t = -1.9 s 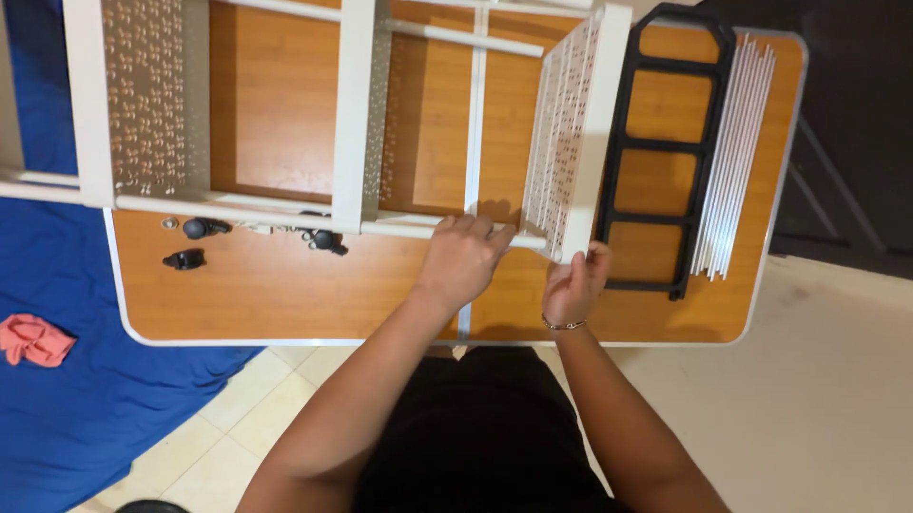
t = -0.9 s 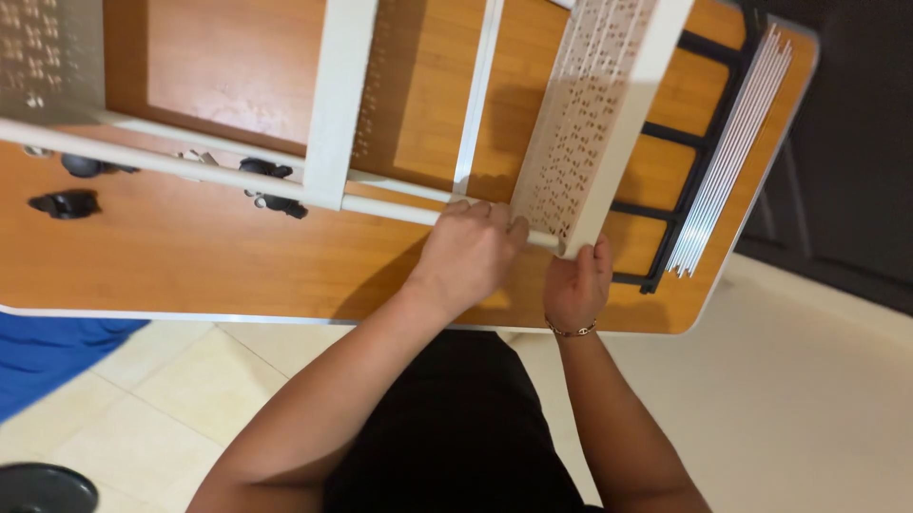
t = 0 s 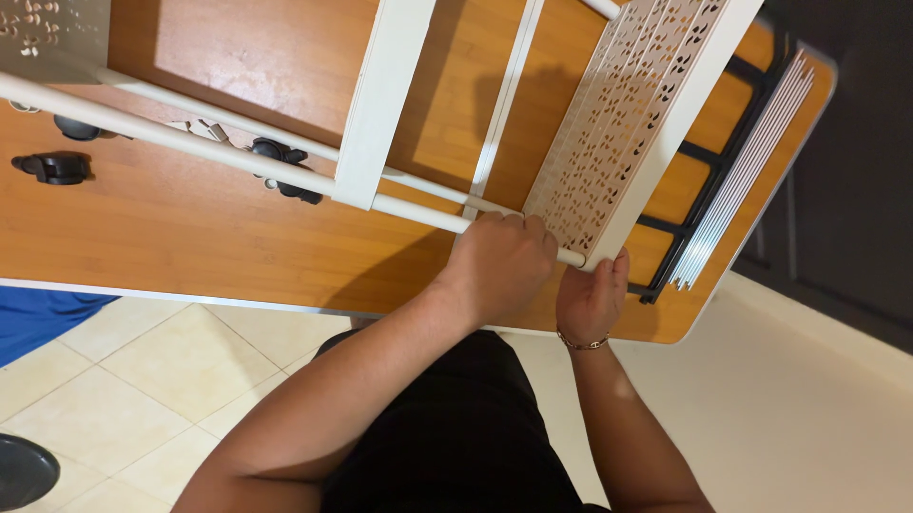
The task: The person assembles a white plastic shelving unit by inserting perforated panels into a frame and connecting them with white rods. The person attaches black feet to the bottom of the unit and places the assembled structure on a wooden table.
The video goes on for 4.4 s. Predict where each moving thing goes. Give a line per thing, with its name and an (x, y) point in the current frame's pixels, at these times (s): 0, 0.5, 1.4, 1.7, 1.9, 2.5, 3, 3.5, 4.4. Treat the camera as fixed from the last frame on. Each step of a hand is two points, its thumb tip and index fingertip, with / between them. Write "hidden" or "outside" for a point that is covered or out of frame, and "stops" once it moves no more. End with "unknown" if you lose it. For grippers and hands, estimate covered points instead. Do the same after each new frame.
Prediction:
white plastic shelving unit: (221, 26) (232, 28) outside outside outside outside outside outside outside
left hand: (531, 262)/(529, 252) (532, 264)/(530, 255) (553, 244)/(557, 209) (628, 26)/outside outside outside outside outside (259, 204)/(261, 168)
right hand: (608, 259)/(604, 233) (606, 259)/(602, 234) (651, 235)/(626, 217) (768, 61)/(759, 26) outside outside outside outside (523, 230)/(519, 221)

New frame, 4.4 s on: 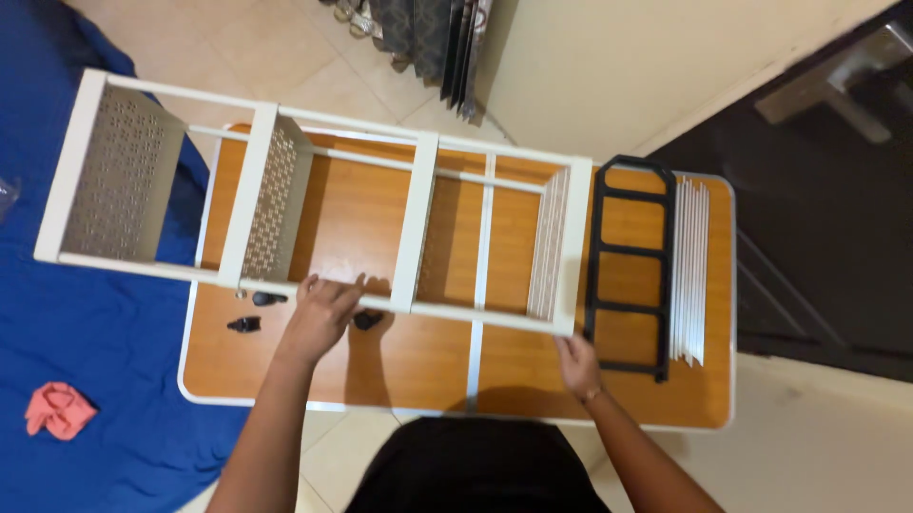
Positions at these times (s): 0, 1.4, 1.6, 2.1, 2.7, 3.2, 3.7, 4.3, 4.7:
white plastic shelving unit: (340, 217) (343, 189) (338, 187) (339, 199) (340, 203) (330, 204) (335, 201) (340, 199) (346, 204)
left hand: (360, 307)/(364, 283) (399, 130)/(394, 129) (398, 132)/(393, 131) (515, 294)/(517, 246) (520, 279)/(536, 266) (530, 283)/(526, 266) (533, 281)/(526, 265) (536, 280)/(531, 262) (533, 309)/(537, 264)
right hand: (557, 338)/(552, 332) (634, 178)/(619, 177) (636, 174)/(622, 174) (668, 268)/(632, 244) (649, 268)/(624, 245) (639, 263)/(612, 248) (641, 265)/(613, 253) (637, 267)/(607, 266) (638, 288)/(640, 258)

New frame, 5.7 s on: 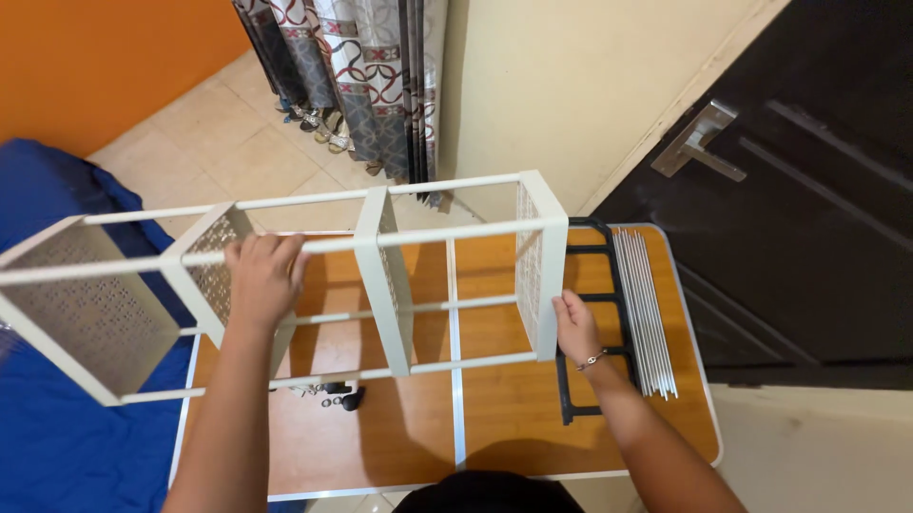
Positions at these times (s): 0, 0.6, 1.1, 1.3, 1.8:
white plastic shelving unit: (302, 299) (323, 267) (326, 266) (329, 269) (320, 291)
left hand: (307, 257)/(301, 240) (346, 199)/(345, 194) (351, 203)/(350, 191) (375, 223)/(359, 192) (423, 362)/(399, 315)
right hand: (555, 299)/(547, 303) (551, 268)/(544, 277) (545, 261)/(538, 270) (545, 263)/(540, 266) (549, 325)/(532, 323)

